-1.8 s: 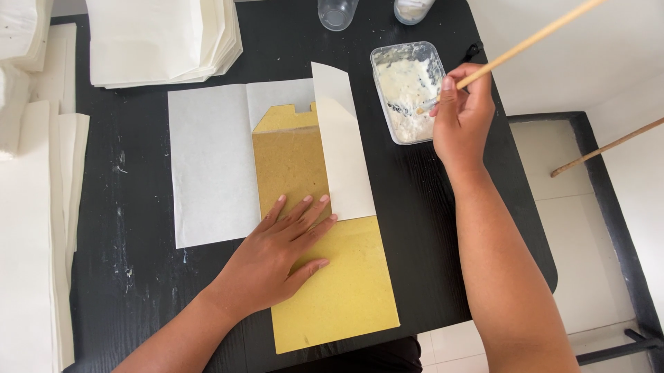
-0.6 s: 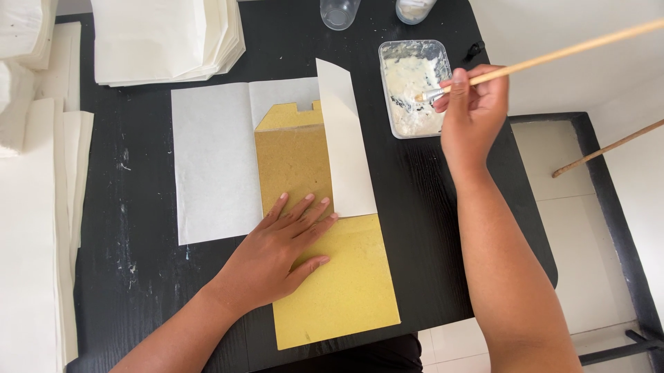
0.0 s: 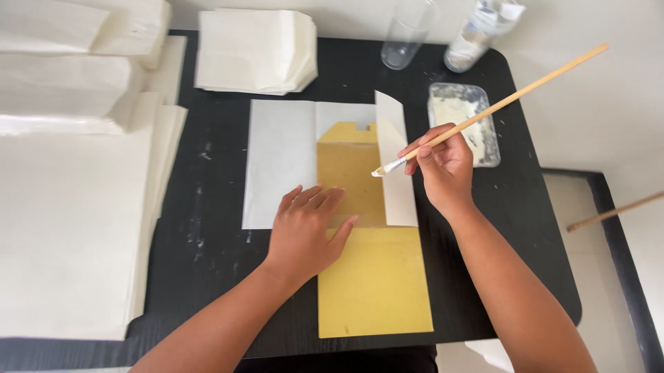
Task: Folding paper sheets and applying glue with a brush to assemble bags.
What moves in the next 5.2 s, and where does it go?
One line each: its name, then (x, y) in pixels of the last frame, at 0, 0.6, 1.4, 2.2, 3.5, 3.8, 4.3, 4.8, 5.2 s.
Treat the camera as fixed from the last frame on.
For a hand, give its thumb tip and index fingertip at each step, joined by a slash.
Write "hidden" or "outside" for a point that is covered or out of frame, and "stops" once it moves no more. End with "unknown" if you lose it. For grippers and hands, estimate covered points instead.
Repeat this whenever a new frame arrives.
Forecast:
long wooden glue brush: (490, 110) (292, 56) (312, 68) (319, 83) (337, 74) (309, 61) (310, 62) (321, 62) (304, 70)
left hand: (352, 222)/(343, 194) (349, 224)/(323, 189) (347, 222)/(315, 180) stops
right hand: (421, 143)/(424, 142) (259, 116)/(263, 112) (257, 127)/(258, 125) (260, 124)/(258, 121) (269, 114)/(271, 108) (259, 117)/(270, 117) (263, 116)/(273, 116) (264, 112)/(271, 113) (256, 134)/(264, 136)

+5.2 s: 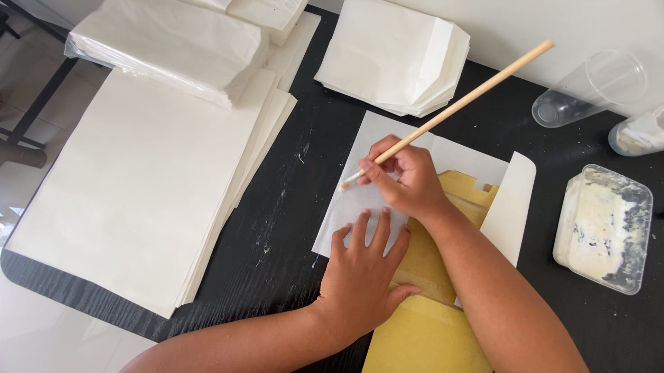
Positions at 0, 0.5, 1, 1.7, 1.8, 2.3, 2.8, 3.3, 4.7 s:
long wooden glue brush: (447, 113) (446, 115) (486, 124) (481, 134) (477, 137) (479, 103) (488, 129) (482, 131) (484, 110)
right hand: (361, 165)/(368, 167) (360, 169)/(367, 170) (382, 146)/(394, 133) (382, 161)/(389, 160) (380, 159)/(385, 159) (393, 125)/(394, 128) (396, 122)/(390, 119) (391, 127)/(389, 124) (403, 120)/(408, 119)

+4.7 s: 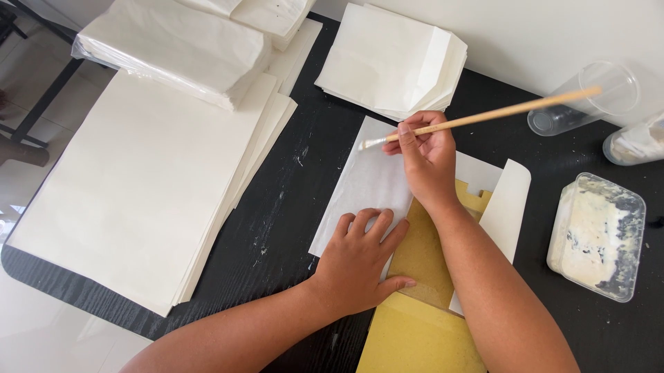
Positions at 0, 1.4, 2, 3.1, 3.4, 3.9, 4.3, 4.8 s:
long wooden glue brush: (479, 117) (427, 186) outside outside outside outside outside outside
left hand: (415, 284)/(401, 224) (405, 285)/(409, 226) (408, 280)/(413, 223) outside/(487, 328) (438, 365)/(478, 321) (435, 357)/(474, 318) (438, 352)/(471, 317) (418, 284)/(416, 239)
right hand: (401, 125)/(406, 125) (368, 142)/(370, 128) outside (647, 240)/(631, 252) outside/(641, 257) (650, 250)/(627, 262) outside/(637, 248) (626, 238)/(607, 237)

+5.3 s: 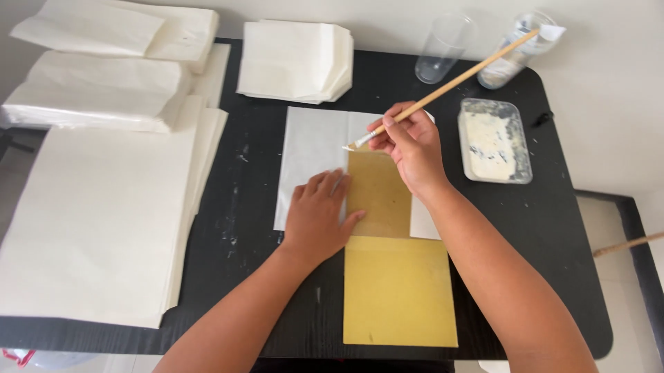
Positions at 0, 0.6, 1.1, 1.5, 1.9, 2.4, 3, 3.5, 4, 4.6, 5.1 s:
long wooden glue brush: (443, 90) (365, 58) (365, 68) (371, 79) (365, 84) (361, 60) (367, 69) (355, 117) (286, 168) (530, 138) (519, 163)
left hand: (362, 215)/(347, 178) (362, 210)/(342, 171) (362, 208)/(342, 171) (362, 208)/(342, 172) (361, 208)/(342, 172) (362, 208)/(342, 172) (362, 208)/(343, 172) (363, 209)/(349, 175) (359, 220)/(349, 176) (363, 217)/(359, 187) (373, 226)/(376, 195)
right hand: (387, 119)/(390, 115) (313, 98)/(315, 89) (307, 103)/(313, 96) (312, 103)/(316, 97) (309, 96)/(311, 94) (310, 92)/(316, 94) (311, 91)/(315, 92) (287, 117)/(293, 113) (299, 127)/(273, 112) (522, 121)/(517, 95) (453, 135)/(493, 102)

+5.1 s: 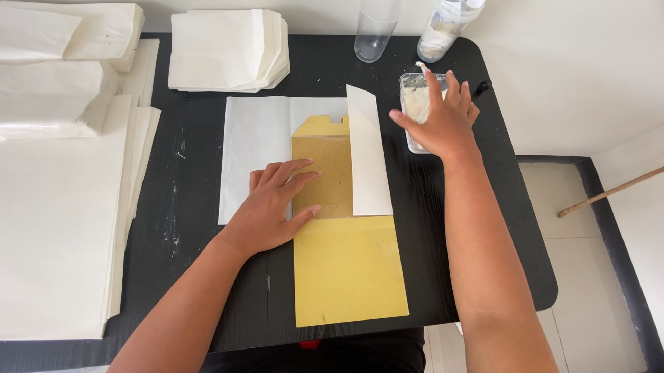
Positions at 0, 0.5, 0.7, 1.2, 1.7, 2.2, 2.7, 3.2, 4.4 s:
left hand: (317, 209)/(319, 178) (309, 203)/(307, 176) (304, 200)/(302, 177) (308, 203)/(305, 176) (303, 153)/(291, 130) (305, 109)/(292, 87) (289, 88)/(247, 99) (248, 187)/(206, 157) (309, 209)/(305, 171)
right hand: (392, 111)/(428, 74) (385, 114)/(404, 73) (339, 143)/(350, 116) (334, 135)/(348, 111) (336, 135)/(346, 114) (338, 135)/(347, 114) (343, 137)/(349, 110) (340, 134)/(348, 113) (354, 123)/(354, 106)

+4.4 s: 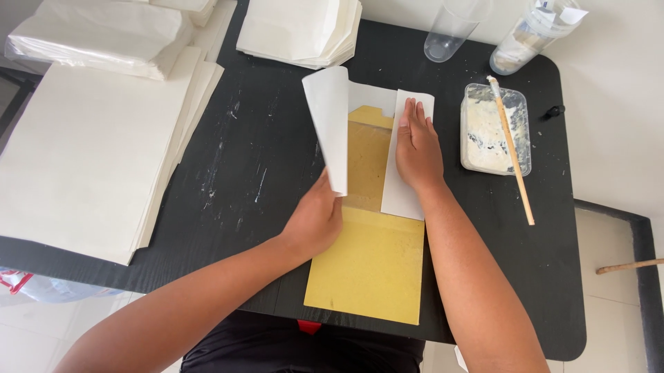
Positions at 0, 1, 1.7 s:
creased white paper sheet: (338, 138) (379, 141) (384, 146)
left hand: (339, 194)/(344, 156) (369, 196)/(382, 168) (396, 240)/(393, 197)
right hand: (405, 119)/(408, 102) (420, 119)/(418, 96) (421, 133)/(422, 100)

